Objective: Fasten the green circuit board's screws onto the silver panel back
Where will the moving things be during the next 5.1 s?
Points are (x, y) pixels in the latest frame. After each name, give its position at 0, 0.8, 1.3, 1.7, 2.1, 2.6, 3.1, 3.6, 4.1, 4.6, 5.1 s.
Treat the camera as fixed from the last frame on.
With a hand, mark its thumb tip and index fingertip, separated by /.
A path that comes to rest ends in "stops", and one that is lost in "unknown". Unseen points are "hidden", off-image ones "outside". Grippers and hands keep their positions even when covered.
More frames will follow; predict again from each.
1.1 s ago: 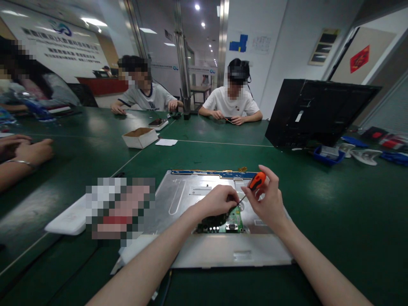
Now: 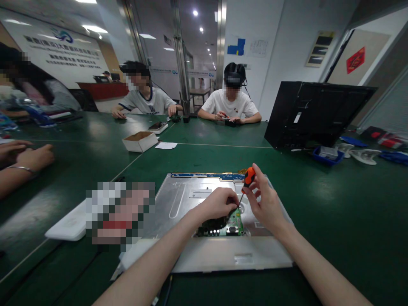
right hand: (247, 190)/(253, 164) (248, 189)/(254, 167) (248, 188)/(253, 172) (247, 189)/(258, 172) (249, 187)/(258, 172) (247, 189)/(258, 171) (249, 187)/(254, 166) (248, 188)/(250, 168) (246, 190)/(254, 172) (248, 190)/(254, 168) (248, 188)/(253, 165)

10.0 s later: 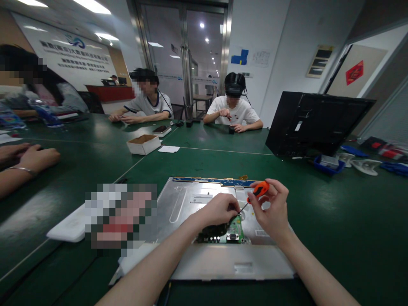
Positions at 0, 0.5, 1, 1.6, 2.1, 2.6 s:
right hand: (251, 196)/(263, 182) (254, 194)/(255, 176) (250, 195)/(257, 179) (249, 196)/(259, 177) (253, 194)/(260, 174) (253, 192)/(256, 171)

